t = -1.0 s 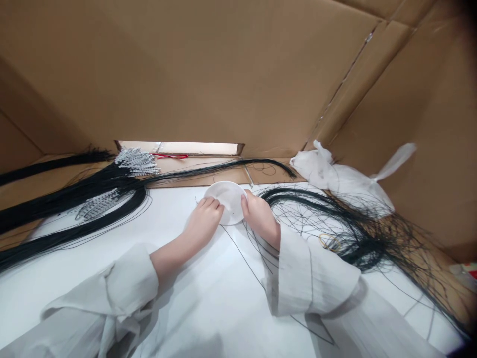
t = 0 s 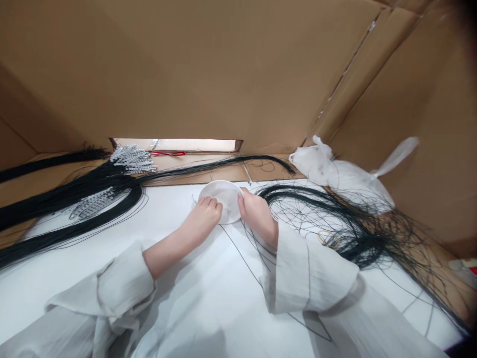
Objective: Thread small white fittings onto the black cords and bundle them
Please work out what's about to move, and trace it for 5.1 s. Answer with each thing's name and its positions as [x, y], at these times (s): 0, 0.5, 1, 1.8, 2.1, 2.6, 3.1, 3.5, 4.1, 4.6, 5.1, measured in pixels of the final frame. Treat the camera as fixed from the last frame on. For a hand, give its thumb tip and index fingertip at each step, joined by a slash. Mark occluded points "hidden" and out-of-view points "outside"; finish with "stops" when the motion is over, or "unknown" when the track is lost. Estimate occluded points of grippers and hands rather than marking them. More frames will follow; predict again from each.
left hand: [214, 211]/[216, 213] [214, 217]/[215, 221] [205, 225]/[209, 228] [205, 230]/[212, 228] [209, 230]/[212, 230] [213, 219]/[216, 220] [224, 214]/[223, 217] [221, 218]/[221, 222] [211, 225]/[215, 228] [201, 212]/[214, 213] [221, 212]/[223, 212]

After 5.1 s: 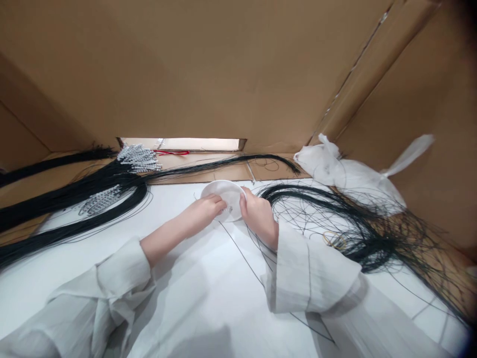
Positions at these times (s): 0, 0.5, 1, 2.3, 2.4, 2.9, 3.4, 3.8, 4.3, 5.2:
left hand: [223, 210]/[226, 211] [225, 208]/[227, 209] [224, 210]/[226, 213] [220, 211]/[221, 217] [221, 211]/[221, 216] [213, 210]/[216, 215] [214, 210]/[217, 214] [210, 206]/[210, 208] [195, 219]/[198, 224] [198, 224]/[201, 225]

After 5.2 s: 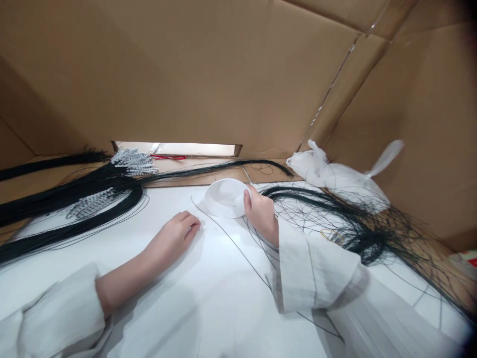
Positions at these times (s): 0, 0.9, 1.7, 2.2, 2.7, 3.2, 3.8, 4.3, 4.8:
single thin black cord: hidden hidden [264, 268] [261, 264] [240, 245] [230, 243] [230, 258] [225, 252] [220, 254]
tiny white fitting: hidden hidden hidden hidden hidden [212, 245] [217, 256] [216, 252] [214, 257]
left hand: [199, 225]/[202, 227] [189, 219]/[197, 222] [197, 227]/[202, 228] [196, 228]/[202, 231] [192, 228]/[196, 226] [209, 249]/[212, 247] [209, 257]/[218, 257] [212, 254]/[217, 257] [212, 254]/[214, 259]
right hand: [247, 192]/[244, 187] [253, 180]/[252, 196] [247, 199]/[227, 225] [227, 231]/[221, 239] [226, 240]/[222, 240] [225, 242]/[223, 237] [223, 250]/[220, 249] [218, 256]/[215, 263] [216, 257]/[214, 262]

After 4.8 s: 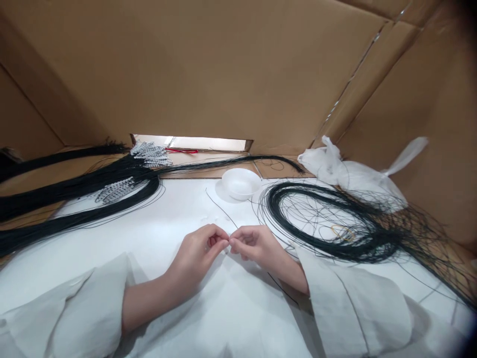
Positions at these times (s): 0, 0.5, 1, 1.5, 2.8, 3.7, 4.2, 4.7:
single thin black cord: [234, 240] [233, 238] [231, 238] [231, 240] [225, 242] [226, 238] [223, 241] [228, 240]
tiny white fitting: hidden hidden hidden hidden hidden [201, 218] [204, 216] [224, 239]
left hand: [226, 239]/[228, 244] [224, 235]/[225, 243] [224, 236]/[225, 245] [223, 238]/[225, 245] [219, 240]/[215, 249] [200, 221]/[201, 218] [202, 216]/[201, 220] [227, 237]/[224, 235]

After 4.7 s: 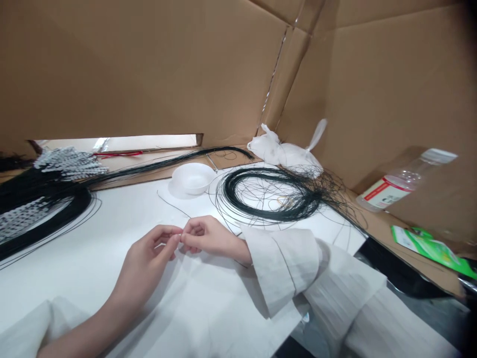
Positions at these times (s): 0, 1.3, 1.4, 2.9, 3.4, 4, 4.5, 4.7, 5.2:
tiny white fitting: hidden hidden hidden hidden hidden hidden [158, 221] [160, 220] [179, 236]
left hand: [182, 234]/[181, 233] [181, 233]/[184, 231] [181, 233]/[184, 231] [183, 235]/[184, 236] [177, 236]/[183, 236] [175, 241]/[179, 239] [155, 223]/[159, 220] [158, 220]/[161, 224] [179, 234]/[181, 235]

